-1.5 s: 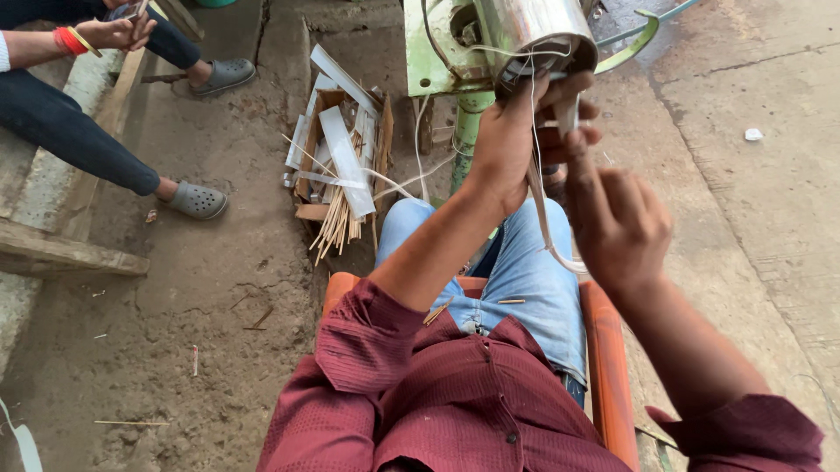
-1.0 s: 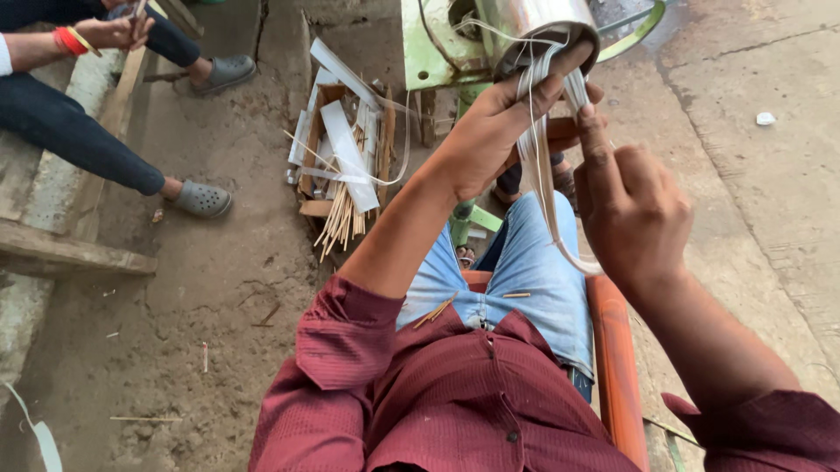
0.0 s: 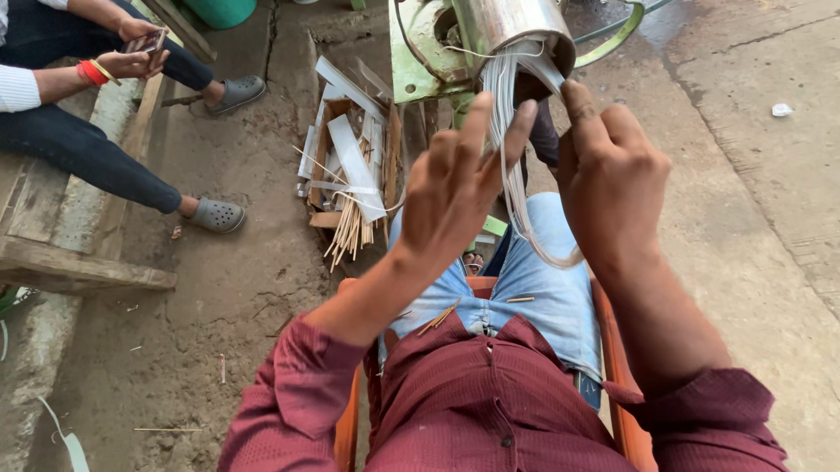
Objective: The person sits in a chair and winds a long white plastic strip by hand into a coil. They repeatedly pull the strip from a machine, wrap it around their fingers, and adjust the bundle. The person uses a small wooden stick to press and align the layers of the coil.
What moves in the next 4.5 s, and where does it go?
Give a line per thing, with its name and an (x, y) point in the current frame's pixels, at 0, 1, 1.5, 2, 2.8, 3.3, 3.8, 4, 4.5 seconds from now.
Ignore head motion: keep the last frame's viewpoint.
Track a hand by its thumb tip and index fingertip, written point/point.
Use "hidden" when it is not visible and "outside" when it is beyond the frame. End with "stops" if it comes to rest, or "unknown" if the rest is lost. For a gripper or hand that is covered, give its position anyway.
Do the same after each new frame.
white plastic strip coil: (525, 157) (533, 167) (533, 153) (529, 153) (520, 159) (507, 164) (509, 164) (507, 163) (485, 157)
left hand: (478, 145)/(514, 114) (481, 104)/(466, 97) (474, 99)/(469, 114) (483, 100)/(490, 50) (475, 93)/(469, 75) (464, 105)/(465, 103) (470, 100)/(481, 74) (479, 94)/(498, 59) (463, 94)/(473, 58)
right hand: (570, 127)/(571, 85) (567, 88)/(565, 79) (552, 86)/(553, 87) (547, 80)/(567, 93) (548, 101)/(559, 93) (528, 98)/(528, 83) (538, 103)/(551, 92) (538, 97)/(548, 90) (526, 95)/(530, 87)

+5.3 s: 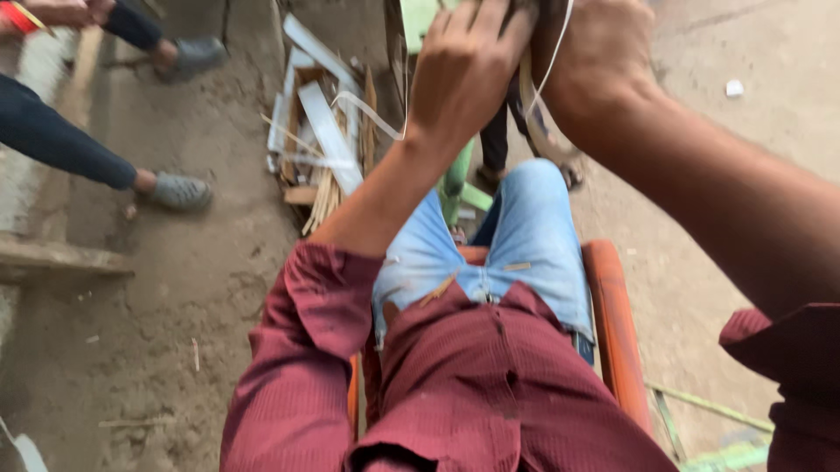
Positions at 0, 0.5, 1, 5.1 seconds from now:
white plastic strip coil: (535, 111) (559, 92) (538, 86) (561, 66)
left hand: (513, 32)/outside (506, 36)/outside (488, 23)/outside unknown
right hand: (557, 38)/(568, 40) (572, 56)/(557, 4) (569, 22)/(600, 15) (494, 73)/(525, 11)

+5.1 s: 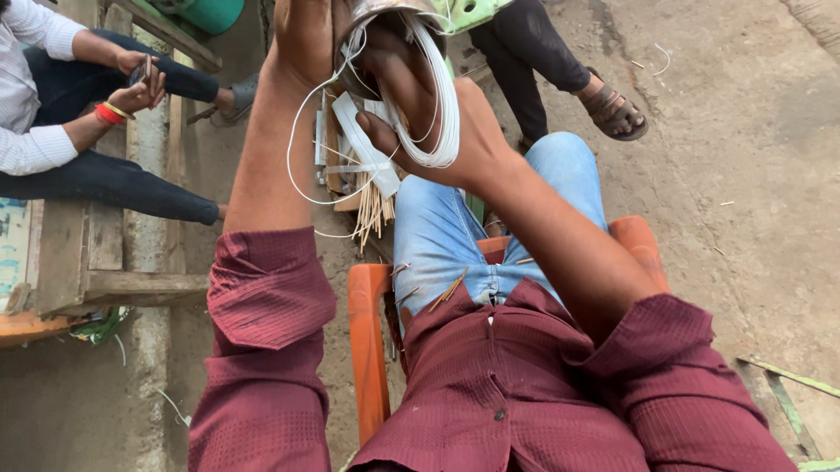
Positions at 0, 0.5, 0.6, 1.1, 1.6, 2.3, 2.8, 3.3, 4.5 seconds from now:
white plastic strip coil: (433, 92) (431, 91) (426, 87) (429, 89) (462, 117) (450, 212) (401, 220) (393, 216) (439, 200)
right hand: (363, 122)/(365, 56) (361, 97)/(372, 50) (356, 100)/(365, 45) (451, 157)/(422, 117) (516, 172)/(490, 169) (508, 192)/(509, 140) (463, 166)/(450, 126) (408, 205)/(392, 181) (429, 243)/(447, 244)

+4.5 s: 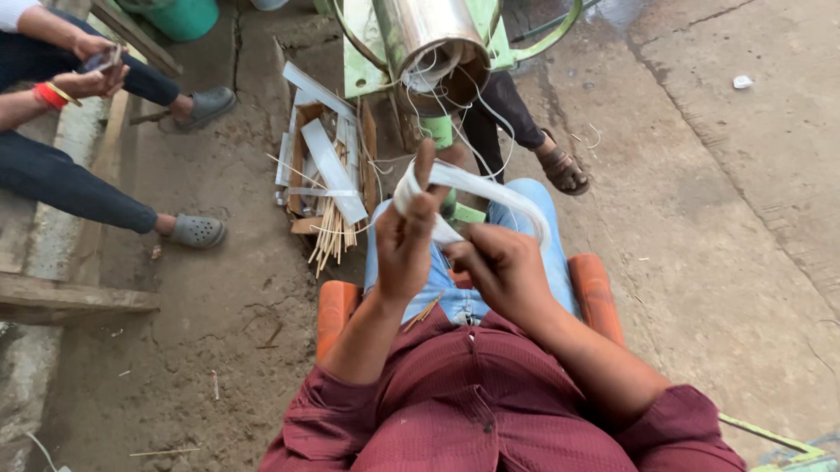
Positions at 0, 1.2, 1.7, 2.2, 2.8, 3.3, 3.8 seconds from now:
white plastic strip coil: (470, 207) (454, 200) (410, 184) (483, 212) (419, 206) (438, 205) (476, 199)
left hand: (424, 202)/(426, 145) (354, 214)/(394, 224) (393, 245)/(443, 244) (383, 191)/(421, 201) (348, 190)/(377, 151) (380, 177)/(408, 140) (420, 131)/(469, 109)
right hand: (450, 248)/(465, 251) (472, 265)/(482, 248) (454, 273)/(458, 257) (484, 253)/(481, 233) (494, 225)/(504, 204) (482, 210)/(478, 185) (503, 187)/(502, 146)

